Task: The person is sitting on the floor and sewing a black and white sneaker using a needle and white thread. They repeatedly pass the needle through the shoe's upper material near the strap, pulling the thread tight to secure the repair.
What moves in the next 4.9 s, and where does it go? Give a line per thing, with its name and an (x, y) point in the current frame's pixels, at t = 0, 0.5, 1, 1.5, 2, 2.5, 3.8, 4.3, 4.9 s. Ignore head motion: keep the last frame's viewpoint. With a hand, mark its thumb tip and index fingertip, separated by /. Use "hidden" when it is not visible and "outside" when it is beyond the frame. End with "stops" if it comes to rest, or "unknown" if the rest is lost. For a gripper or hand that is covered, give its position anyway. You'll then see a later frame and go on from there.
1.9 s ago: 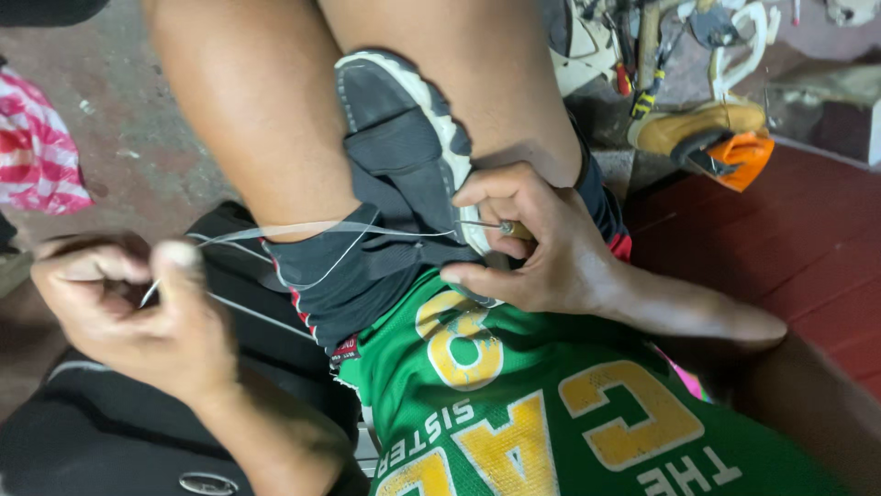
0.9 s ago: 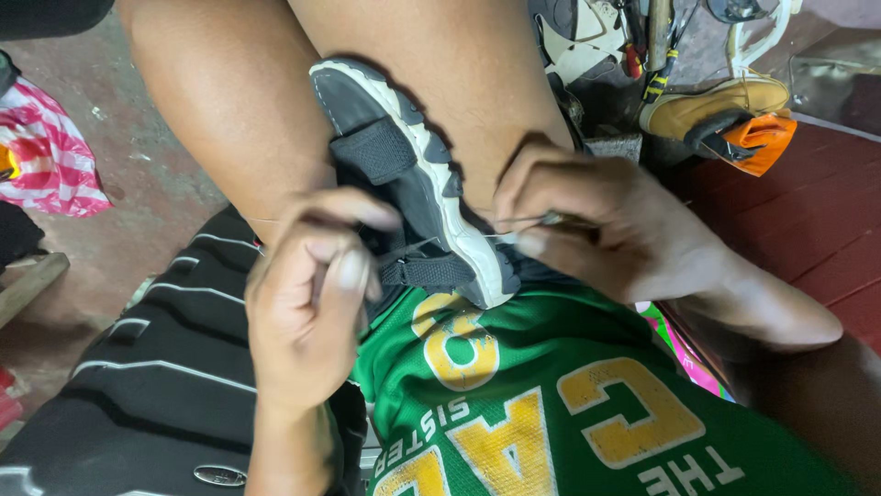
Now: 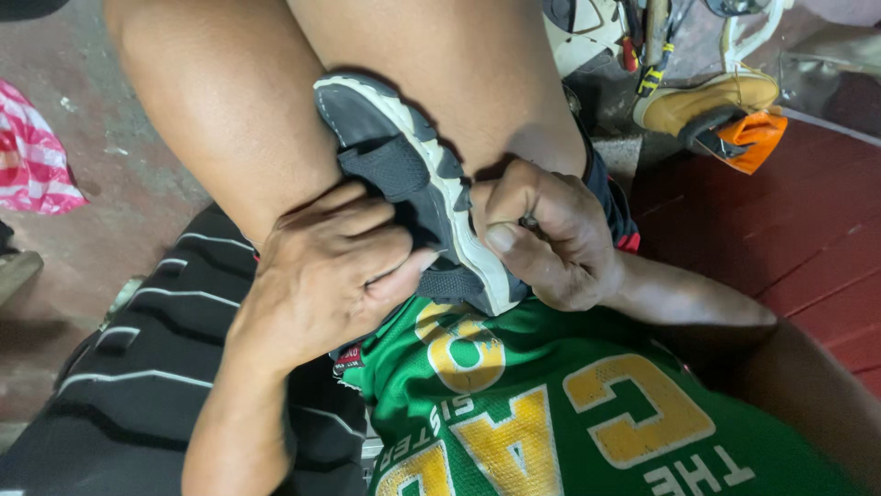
black sandal with white sole: (416, 190) (416, 190) (418, 197) (415, 191) (411, 187) (403, 184) (406, 184) (411, 181) (406, 175)
sewing awl with wooden handle: (529, 223) (515, 236) (504, 247) (486, 234) (505, 213) (509, 207) (477, 224) (486, 221) (524, 234)
white thread: (438, 249) (424, 239) (487, 199) (492, 182) (410, 230) (403, 241) (427, 238) (440, 237) (516, 216)
left hand: (433, 260)/(386, 268) (469, 277)/(400, 232) (463, 278)/(411, 226) (445, 263)/(413, 218) (448, 258)/(405, 217) (356, 236)/(327, 235) (412, 241)/(417, 225) (424, 240)/(406, 221) (513, 251)/(494, 221)
right hand: (494, 232)/(507, 241) (602, 161)/(564, 164) (518, 251)/(486, 231) (528, 250)/(487, 222) (495, 217)/(488, 213) (478, 221)/(483, 215) (497, 224)/(485, 215) (472, 240)/(517, 206) (541, 231)/(613, 211)

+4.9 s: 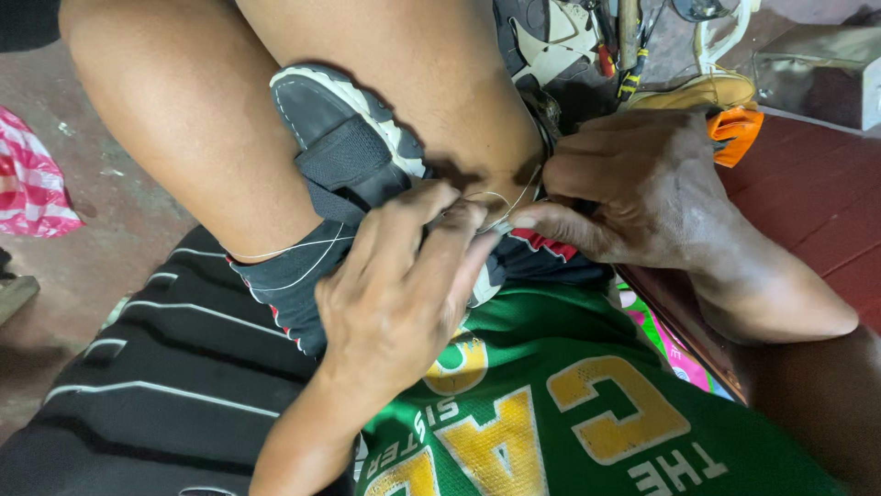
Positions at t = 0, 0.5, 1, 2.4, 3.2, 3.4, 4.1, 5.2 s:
black sandal with white sole: (374, 172) (381, 174) (373, 159) (378, 164) (385, 175) (385, 175) (388, 175) (396, 182)
sewing awl with wooden handle: (500, 228) (530, 237) (477, 231) (477, 226) (463, 213) (503, 209) (479, 214) (469, 207)
white thread: (489, 209) (413, 235) (311, 237) (308, 262) (403, 223) (375, 208) (253, 232) (292, 169)
left hand: (486, 243)/(463, 213) (406, 262)/(394, 198) (485, 271)/(438, 134) (254, 259)/(230, 289) (404, 227)/(378, 221) (353, 212)/(339, 220) (432, 238)/(377, 236) (421, 252)/(393, 216)
right hand: (516, 224)/(586, 201) (495, 255)/(486, 214) (466, 241)/(459, 226) (421, 263)/(428, 187) (463, 226)/(466, 205) (478, 227)/(489, 218) (451, 229)/(468, 226) (516, 226)/(486, 211)

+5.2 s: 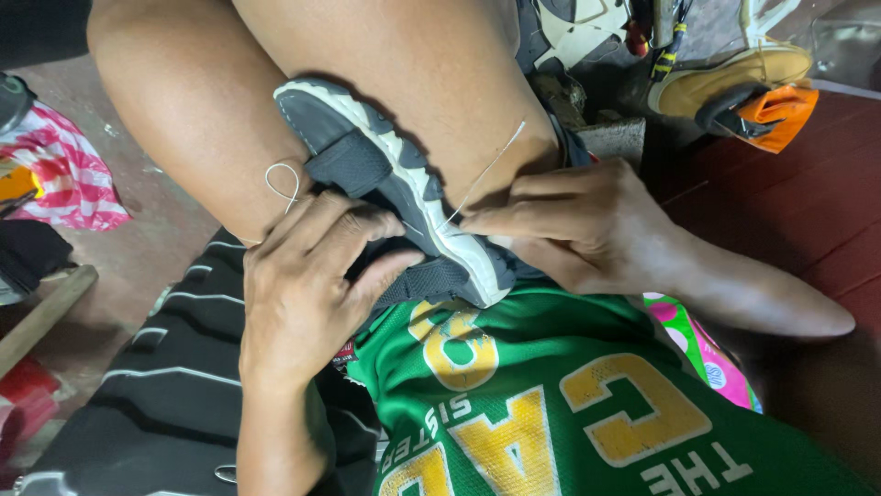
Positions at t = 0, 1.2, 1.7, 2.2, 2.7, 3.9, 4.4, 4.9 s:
sewing awl with wooden handle: (465, 214) (473, 213) (499, 187) (501, 180) (503, 191) (445, 220) hidden hidden
white thread: (285, 182) (275, 187) (349, 208) (304, 224) (350, 258) (412, 231) (396, 234) (295, 220)
left hand: (416, 260)/(387, 225) (413, 260)/(369, 219) (365, 263)/(287, 213) (236, 247)/(181, 226) (280, 284)/(276, 284) (403, 244)/(397, 233) (383, 248)/(367, 229) (458, 243)/(448, 230)
right hand: (514, 232)/(482, 218) (454, 228)/(464, 223) (475, 219)/(482, 212) (474, 212)/(484, 203) (475, 210)/(475, 208) (459, 227)/(471, 209) (506, 194)/(585, 163) (495, 262)/(522, 202)

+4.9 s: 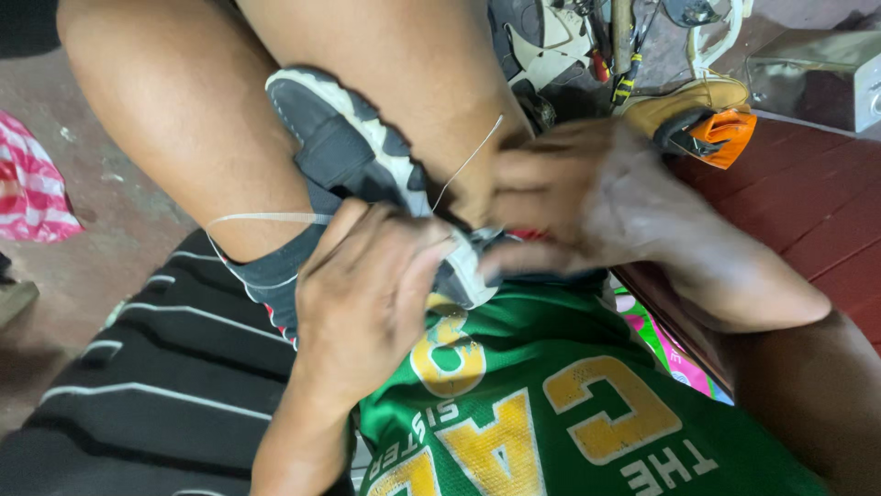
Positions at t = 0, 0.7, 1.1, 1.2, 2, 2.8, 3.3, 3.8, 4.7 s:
sewing awl with wooden handle: hidden (499, 212) (455, 218) (462, 203) (472, 220) (517, 225) (458, 218) (469, 164) (477, 257)
white thread: (282, 218) (277, 222) (266, 220) (265, 219) (266, 220) (264, 230) (271, 219) (276, 223) (277, 224)
left hand: (445, 242)/(436, 227) (469, 268)/(418, 152) (465, 275)/(393, 167) (461, 272)/(381, 169) (477, 286)/(392, 164) (472, 286)/(378, 171) (486, 297)/(383, 197) (477, 278)/(406, 186) (472, 271)/(402, 189)
right hand: (479, 262)/(505, 204) (459, 238)/(460, 223) (426, 238)/(415, 225) (428, 226)/(420, 215) (435, 236)/(421, 220) (473, 250)/(478, 246) (428, 237)/(428, 225) (435, 173)/(435, 154) (467, 349)/(436, 199)

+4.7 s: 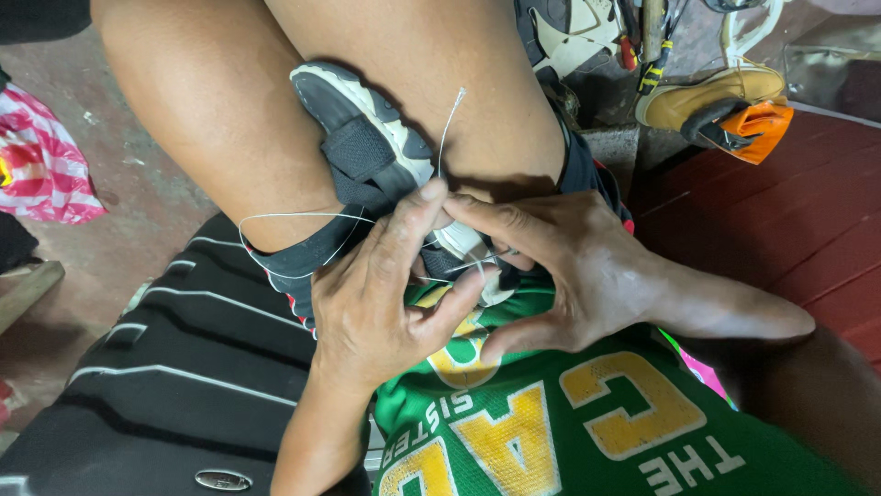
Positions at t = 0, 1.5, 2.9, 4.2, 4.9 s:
sewing awl with wooden handle: (496, 254) (507, 232) (553, 210) (496, 221) (493, 241)
white thread: (296, 215) (323, 241) (252, 231) (255, 230) (379, 252)
left hand: (489, 268)/(423, 183) (208, 246)/(205, 306) (420, 261)/(401, 227) (412, 230)/(393, 215) (350, 273)/(321, 268)
right hand: (482, 347)/(455, 193) (446, 277)/(444, 186) (529, 204)/(510, 192) (508, 218)/(508, 214) (441, 300)/(432, 204)

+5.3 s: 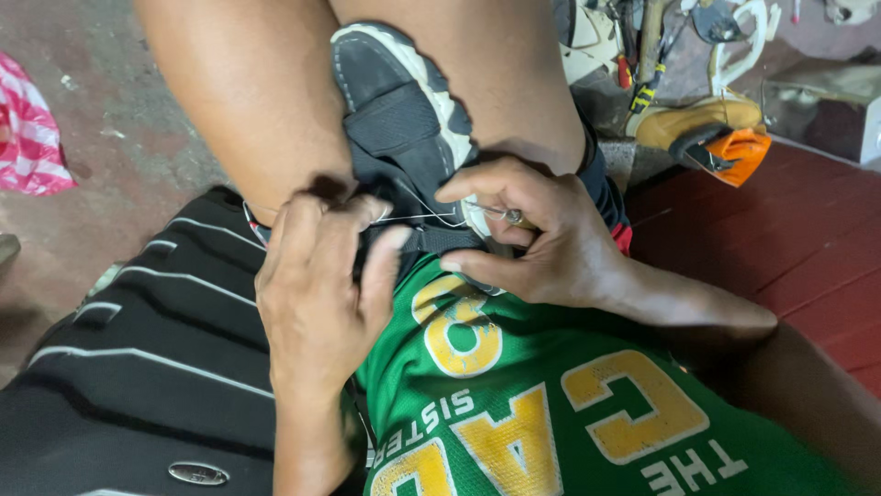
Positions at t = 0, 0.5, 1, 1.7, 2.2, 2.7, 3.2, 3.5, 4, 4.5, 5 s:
black sandal with white sole: (413, 152) (419, 151) (417, 155) (419, 157) (420, 161) (422, 157) (436, 154) (431, 157) (441, 157) (498, 141) (549, 65)
sewing awl with wooden handle: (513, 216) (515, 221) (532, 231) (486, 207) (538, 190) (541, 200) (603, 169) (565, 184) (572, 163) hidden hidden
white thread: (410, 216) (409, 236) (402, 226) (392, 223) (398, 230) (399, 211) (424, 222) (304, 192) (337, 184) (346, 193) (389, 144)
left hand: (396, 237)/(369, 221) (379, 240)/(326, 286) (403, 247)/(344, 264) (406, 239)/(353, 258) (400, 238)/(348, 263) (342, 213)/(322, 261) (453, 231)/(416, 209) (470, 233)/(405, 226) (471, 233)/(401, 244) (541, 241)/(508, 244) (249, 248)/(230, 246)
right hand: (455, 265)/(451, 195) (455, 256)/(459, 207) (482, 289)/(496, 152) (461, 219)/(489, 210) (504, 201)/(525, 207) (508, 217)/(522, 200) (581, 182)/(576, 204) (547, 201)/(555, 215) (546, 178)/(553, 193) (502, 153)/(511, 71) (621, 42)/outside

